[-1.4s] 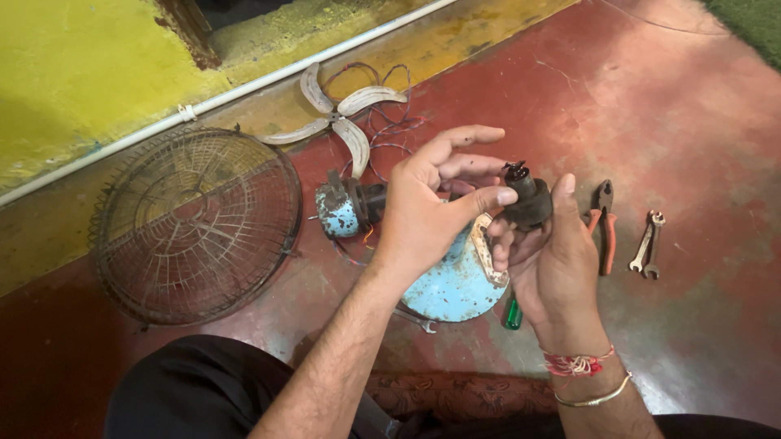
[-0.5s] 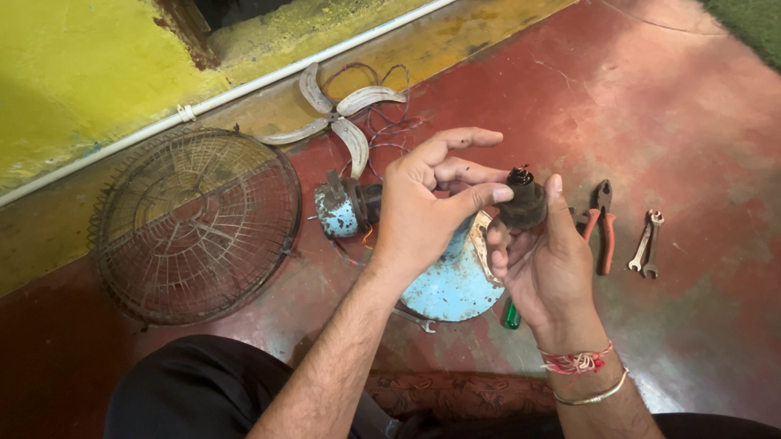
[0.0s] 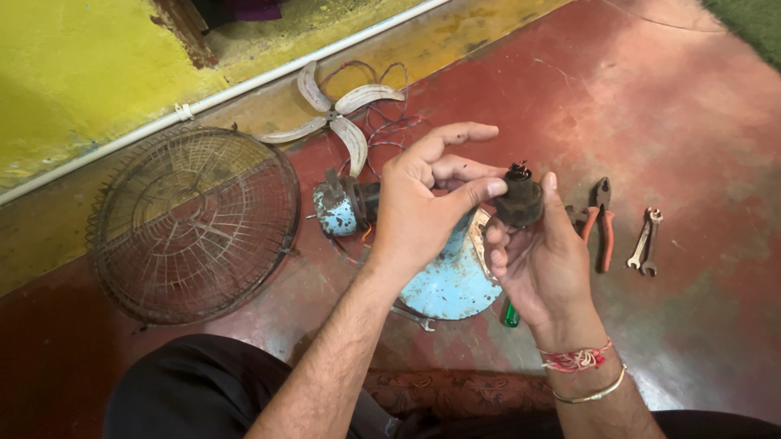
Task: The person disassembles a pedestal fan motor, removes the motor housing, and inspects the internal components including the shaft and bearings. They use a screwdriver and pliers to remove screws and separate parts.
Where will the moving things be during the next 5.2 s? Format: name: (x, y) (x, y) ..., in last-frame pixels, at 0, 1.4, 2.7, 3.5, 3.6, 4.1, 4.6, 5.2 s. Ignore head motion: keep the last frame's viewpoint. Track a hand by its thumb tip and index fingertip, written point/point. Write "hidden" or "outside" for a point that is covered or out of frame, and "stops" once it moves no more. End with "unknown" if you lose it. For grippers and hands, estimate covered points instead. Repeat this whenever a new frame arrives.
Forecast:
dark metal motor rotor: (519, 199) (513, 187) (530, 179) (529, 178) (531, 179) (533, 181) (528, 177) (539, 178)
blue round fan base with pole: (451, 276) (451, 276) (449, 259) (463, 252) (463, 252) (460, 248) (456, 244) (460, 251)
left hand: (500, 185)/(491, 132) (518, 216)/(506, 143) (459, 225)/(463, 182) (502, 216)/(486, 181) (507, 213)/(486, 182) (508, 216)/(473, 184) (493, 211)/(463, 180) (491, 211)/(460, 185)
right hand: (557, 180)/(507, 198) (561, 178)/(506, 180) (538, 187)/(548, 164) (536, 185)/(547, 163) (535, 182)/(548, 163) (542, 184)/(549, 167) (534, 182)/(543, 162) (532, 184)/(557, 161)

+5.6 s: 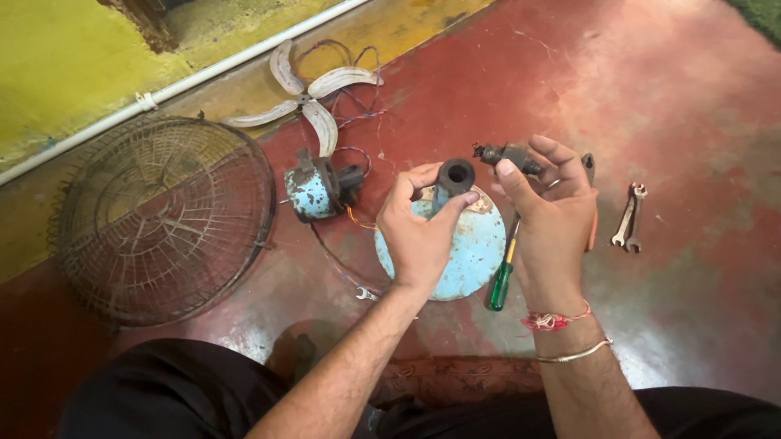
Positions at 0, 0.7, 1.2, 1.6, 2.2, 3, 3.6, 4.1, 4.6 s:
dark metal motor rotor: (512, 159) (508, 153) (500, 159) (504, 154) (508, 163) (393, 189) (393, 162) stops
left hand: (474, 193)/(440, 177) (471, 170)/(461, 145) (446, 150)/(442, 123) (431, 140)/(434, 118) (427, 144)/(427, 110) (346, 186)/(346, 169) (357, 175)/(356, 148) (358, 167)/(353, 139) (372, 173)/(368, 143)
right hand: (504, 167)/(531, 142) (510, 170)/(526, 135) (496, 179)/(514, 133) (501, 170)/(525, 133) (505, 170)/(516, 140) (384, 203)/(400, 172) (385, 170)/(397, 156) (398, 161)/(408, 159) (372, 208)/(369, 188)

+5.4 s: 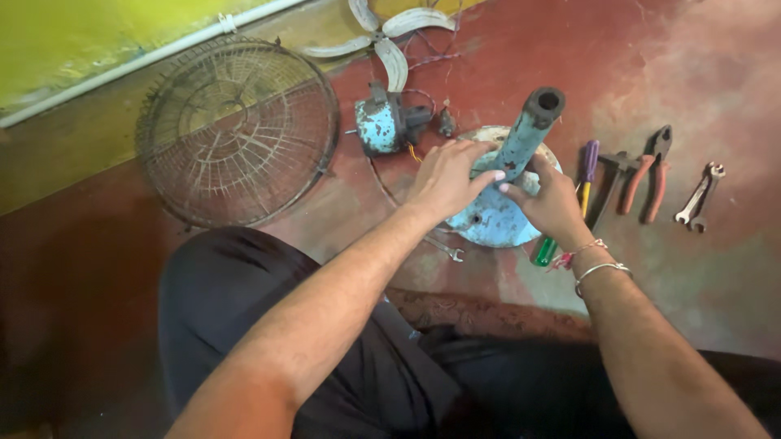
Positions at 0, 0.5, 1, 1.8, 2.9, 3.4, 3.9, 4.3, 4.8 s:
blue round fan base with pole: (500, 189) (502, 191) (505, 202) (501, 174) (505, 150) (493, 136) (506, 141) (497, 141) (491, 138)
left hand: (499, 175)/(493, 146) (524, 163)/(516, 142) (503, 134)/(488, 135) (466, 190)/(478, 163) (484, 129)/(481, 76) (471, 123)/(464, 68) (468, 173)/(459, 172) (469, 197)/(472, 182) (474, 207)/(478, 189)
right hand: (502, 187)/(521, 152) (507, 180)/(517, 154) (502, 148)/(520, 149) (491, 117)/(513, 149) (511, 96)/(518, 106) (595, 143)/(593, 153) (546, 211)/(558, 212) (562, 204)/(568, 200) (574, 196)/(585, 190)

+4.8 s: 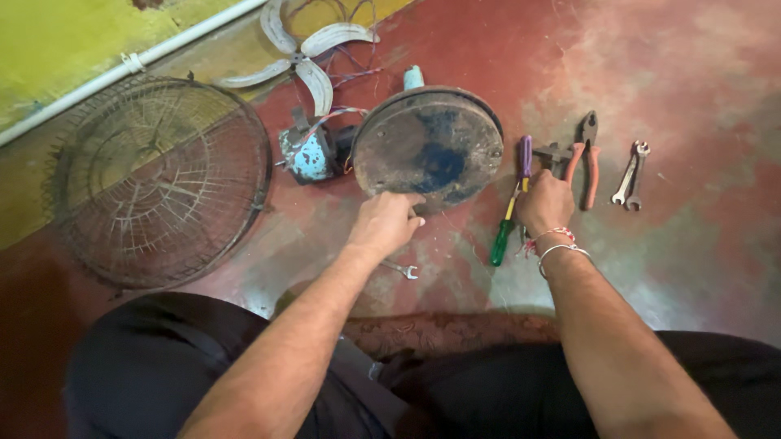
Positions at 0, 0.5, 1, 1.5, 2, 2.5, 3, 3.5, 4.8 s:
green-handled screwdriver: (506, 223) (510, 229) (502, 218) (529, 207) (528, 210) (532, 213) (532, 211) stops
left hand: (421, 223)/(423, 202) (424, 224)/(424, 205) (499, 238)/(479, 236) (455, 228)/(462, 168) (439, 237)/(450, 169) (436, 237)/(446, 170) (440, 233)/(448, 166) (434, 238)/(446, 172) (473, 140)/(494, 102)
right hand: (524, 191)/(533, 184) (513, 205)/(521, 210) (495, 205)/(486, 205) (523, 206)/(523, 184) (523, 213)/(531, 191) (527, 216)/(532, 192) stops

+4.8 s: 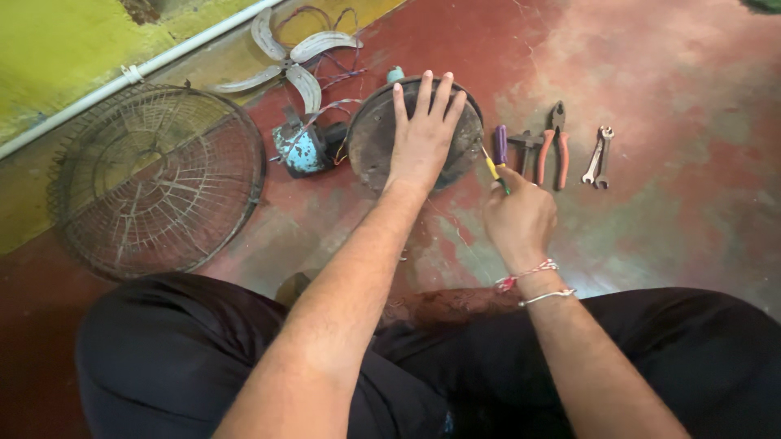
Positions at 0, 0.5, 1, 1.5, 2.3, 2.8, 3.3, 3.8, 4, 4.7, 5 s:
green-handled screwdriver: (498, 178) (499, 177) (496, 171) (500, 175) (494, 173) (412, 172) (399, 158) (397, 159) (396, 160) (398, 156) (397, 152)
left hand: (444, 126)/(460, 90) (440, 127)/(458, 91) (443, 126)/(459, 91) (440, 126)/(455, 92) (423, 131)/(435, 75) (381, 128)/(371, 90) (370, 124)/(360, 89) stops
right hand: (496, 185)/(500, 164) (499, 184)/(501, 164) (497, 186)/(500, 166) (498, 177)/(501, 165) (492, 179)/(501, 169) (414, 175)/(413, 160) (401, 161)/(401, 149) (399, 159)/(399, 148) (400, 160)/(399, 151) (400, 158)/(398, 149) (395, 158)/(396, 137)

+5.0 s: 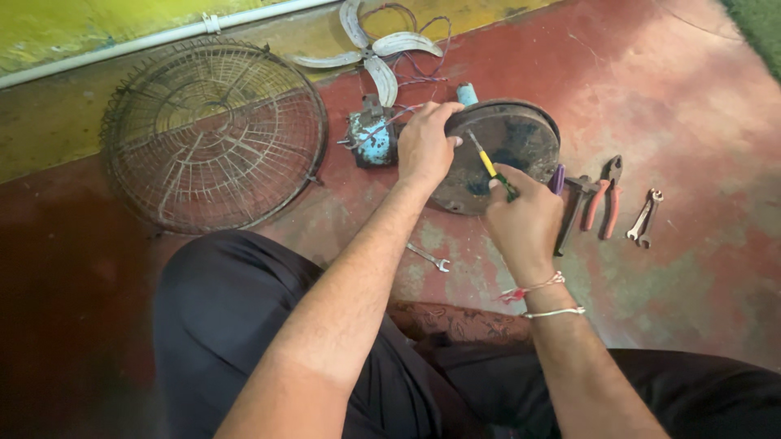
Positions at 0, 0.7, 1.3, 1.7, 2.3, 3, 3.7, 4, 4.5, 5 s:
green-handled screwdriver: (495, 176) (491, 168) (496, 169) (495, 167) (530, 190) (534, 194) (532, 192) (531, 194) (532, 194) (487, 234)
left hand: (460, 143)/(459, 108) (459, 140)/(456, 105) (459, 140)/(456, 105) (458, 140)/(457, 104) (464, 137)/(472, 128) (478, 144)/(471, 135) (475, 141)/(467, 136) (468, 136)/(460, 136) (471, 147)/(469, 137) (440, 213)/(442, 208)
right hand: (493, 181)/(498, 161) (488, 181)/(497, 171) (485, 177)/(508, 171) (491, 181)/(502, 169) (522, 199)/(541, 185) (524, 198)/(545, 190) (523, 200)/(544, 192) (521, 201)/(542, 193) (521, 201)/(542, 193) (482, 239)/(492, 231)

